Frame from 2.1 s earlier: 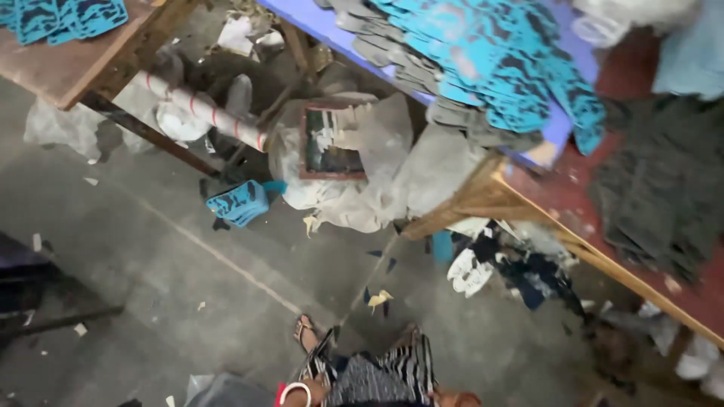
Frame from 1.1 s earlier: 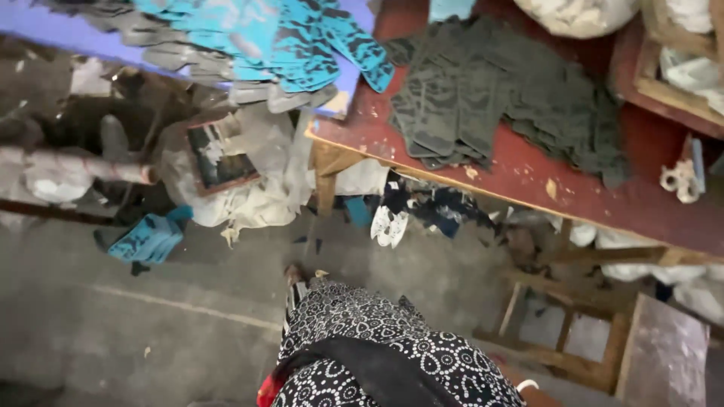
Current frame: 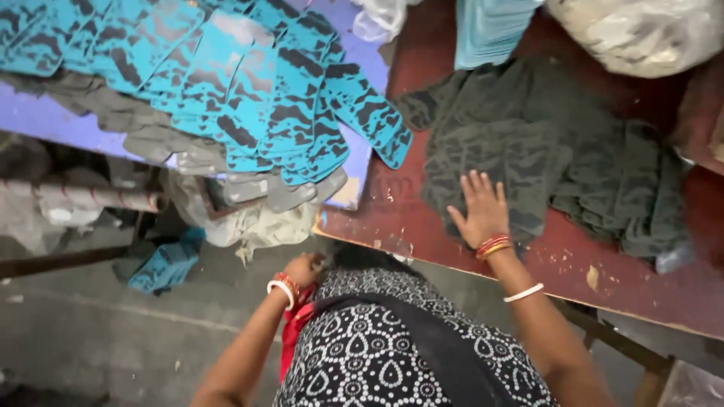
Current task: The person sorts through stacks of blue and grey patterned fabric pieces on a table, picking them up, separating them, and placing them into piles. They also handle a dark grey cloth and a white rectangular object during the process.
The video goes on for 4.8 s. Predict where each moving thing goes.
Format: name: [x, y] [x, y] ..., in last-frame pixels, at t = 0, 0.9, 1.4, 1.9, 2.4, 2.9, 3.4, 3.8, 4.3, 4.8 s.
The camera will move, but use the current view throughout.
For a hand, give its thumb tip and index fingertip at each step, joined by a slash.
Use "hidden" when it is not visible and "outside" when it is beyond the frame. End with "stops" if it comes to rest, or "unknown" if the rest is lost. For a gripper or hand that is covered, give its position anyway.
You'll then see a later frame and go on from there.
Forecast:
stack of dark grey camouflage pieces: [489, 181] [489, 181] [462, 202] [512, 194] [611, 172] stops
dark camouflage piece with tan sticker: hidden hidden hidden hidden hidden [558, 96] [622, 112] [584, 184] [480, 196] [461, 222]
left hand: [319, 268]/[321, 257] [381, 250]/[384, 238] [436, 208]/[432, 199] [493, 225]/[477, 189] [434, 235]/[436, 221] [370, 280]/[368, 270] [374, 269]/[375, 259] [506, 276]/[506, 218] [435, 226]/[448, 237] [408, 244]/[423, 256]
right hand: [449, 208]/[465, 176] [495, 215]/[511, 192] [511, 218]/[514, 212] [571, 240]/[583, 219] [618, 203]/[621, 198] [548, 111]/[554, 101] [682, 140]/[684, 121] [658, 164]/[647, 156] [543, 210]/[538, 190] [524, 226]/[516, 207]

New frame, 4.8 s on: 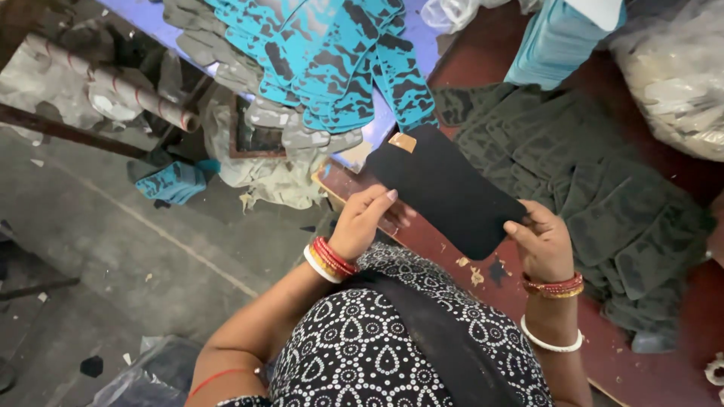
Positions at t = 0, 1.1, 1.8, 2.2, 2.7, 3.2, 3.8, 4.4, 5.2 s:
dark camouflage piece with tan sticker: [447, 190] [685, 123] [547, 137] hidden hidden hidden hidden hidden hidden
stack of blue camouflage pieces: [403, 88] [403, 88] [403, 88] [406, 81] [470, 71] [402, 113] [355, 54] [384, 27] [286, 5]
left hand: [390, 192]/[400, 210] [363, 212]/[374, 205] [332, 208]/[341, 200] [255, 163]/[266, 157] [232, 130]/[243, 126] [253, 141]/[264, 135] [258, 87]/[268, 84] [251, 57]/[270, 37] [251, 23]/outside
right hand: [509, 225]/[508, 205] [624, 168]/[634, 157] [422, 143]/[423, 133] [406, 81]/[423, 67] [441, 103]/[459, 94] [405, 118]/[431, 108] [354, 62]/[371, 58] [360, 21]/[387, 21] outside

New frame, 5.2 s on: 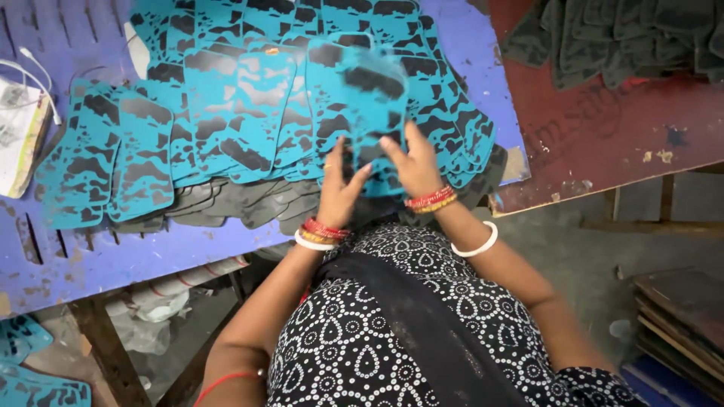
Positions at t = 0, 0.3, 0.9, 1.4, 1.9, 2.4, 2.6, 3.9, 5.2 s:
stack of blue camouflage pieces: [373, 124] [379, 147] [307, 116] [360, 158] [429, 159] [356, 172] [390, 170] [382, 176] [361, 184]
blue camouflage piece: hidden hidden hidden [489, 110] [492, 91] [491, 70] [395, 146] [409, 158] hidden
left hand: [368, 170]/[342, 137] [367, 178]/[359, 155] [324, 135]/[268, 116] [363, 167]/[359, 152] [436, 161]/[431, 145] [358, 175]/[349, 159] [387, 175]/[383, 166] [389, 182]/[381, 172] [349, 190]/[340, 175]
right hand: [384, 140]/[388, 116] [394, 159]/[393, 132] [486, 106]/[492, 97] [501, 108]/[517, 99] [449, 151]/[457, 130] [485, 113]/[491, 104] [420, 187]/[418, 174] [430, 166]/[420, 158] [418, 133]/[413, 109]

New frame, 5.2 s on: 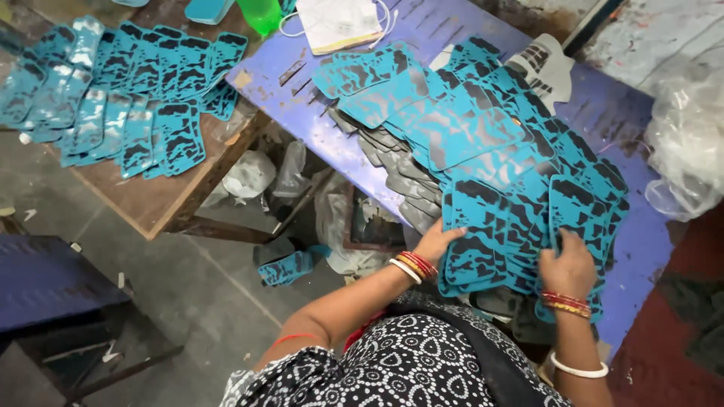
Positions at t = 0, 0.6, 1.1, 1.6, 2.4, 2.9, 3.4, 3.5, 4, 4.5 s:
stack of blue camouflage pieces: [475, 235] [476, 232] [495, 242] [496, 245] [495, 245] [496, 239] [500, 249] stops
blue camouflage piece: [579, 220] [590, 233] [641, 231] [591, 245] [517, 242] hidden hidden hidden hidden hidden
blue camouflage piece: hidden hidden hidden hidden [579, 254] [595, 273] [608, 274] [636, 283] [604, 258] [506, 250]
left hand: [464, 230]/[466, 218] [472, 233]/[470, 216] [495, 243]/[492, 226] [490, 243]/[488, 228] [494, 248]/[489, 227] stops
right hand: [550, 247]/[563, 230] [550, 253]/[565, 239] [605, 279]/[617, 268] [580, 273]/[594, 259] [577, 266]/[589, 251] [506, 273]/[512, 259] [603, 300]/[604, 289] [624, 309]/[623, 295] [604, 306]/[615, 291] [533, 273]/[553, 260]

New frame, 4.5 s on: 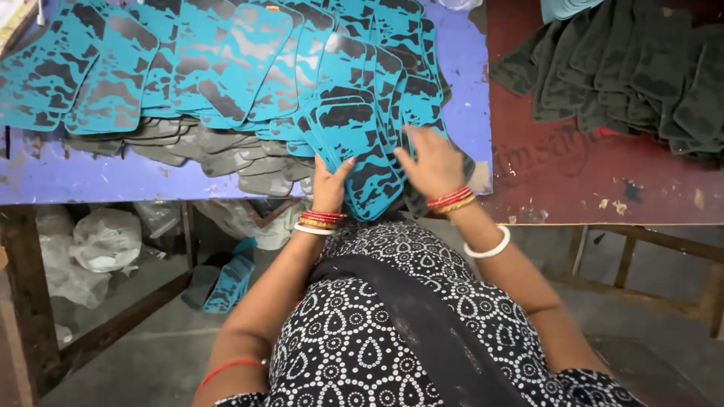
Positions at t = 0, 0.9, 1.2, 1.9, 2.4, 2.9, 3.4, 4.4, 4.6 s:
stack of blue camouflage pieces: [355, 154] [278, 156] [232, 164] [223, 169] [225, 174] [226, 174] [226, 172] [232, 172] [233, 172]
blue camouflage piece with orange sticker: [247, 63] [247, 63] [247, 63] [242, 54] outside outside [452, 22] stops
left hand: [352, 160]/[332, 139] [278, 162]/[263, 148] [219, 168]/[209, 158] [207, 180]/[205, 163] [207, 180]/[204, 164] [209, 180]/[207, 165] [210, 177]/[208, 164] [217, 175]/[215, 164] [216, 174]/[215, 163]
right hand: [391, 158]/[399, 132] [341, 153]/[336, 138] [251, 108]/[240, 89] [240, 108]/[228, 94] outside outside [333, 115]/[327, 108] [270, 122]/[253, 96] [285, 104]/[261, 83]

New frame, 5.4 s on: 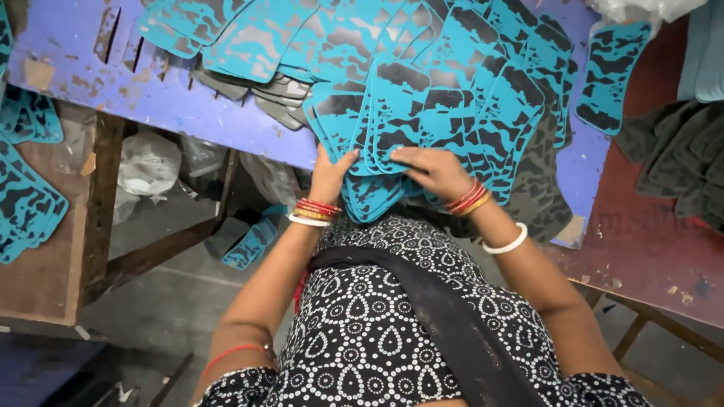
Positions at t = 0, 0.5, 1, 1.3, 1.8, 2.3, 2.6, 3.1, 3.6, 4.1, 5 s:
stack of blue camouflage pieces: [353, 147] [355, 154] [357, 154] [355, 152] [358, 153] [355, 153] [358, 152] [358, 152] [422, 157] [385, 152] [363, 156]
blue camouflage piece: [394, 113] [401, 103] [412, 102] [405, 72] [392, 80] [359, 148] hidden hidden hidden hidden hidden
blue camouflage piece: hidden hidden hidden hidden hidden [442, 127] [467, 111] [566, 90] [488, 108] [377, 128] [348, 133]
small bunch of blue camouflage pieces: hidden hidden hidden hidden hidden hidden hidden hidden [555, 160] [555, 160] [539, 111]
left hand: [354, 152]/[341, 134] [352, 153]/[345, 134] [352, 154]/[347, 135] [350, 152]/[347, 134] [332, 143]/[341, 133] [352, 155]/[343, 135] [350, 156]/[344, 137] [351, 157]/[348, 139] [415, 160]/[426, 148] [390, 165]/[386, 144] [367, 164]/[362, 145]
right hand: [408, 171]/[393, 157] [425, 158]/[404, 142] [440, 119]/[436, 114] [430, 134]/[413, 111] [419, 118]/[415, 90] [420, 163]/[429, 140] [483, 142]/[486, 130] [586, 146]/[587, 115] [522, 143]/[523, 119] [430, 170]/[434, 152] [494, 138]/[513, 130]

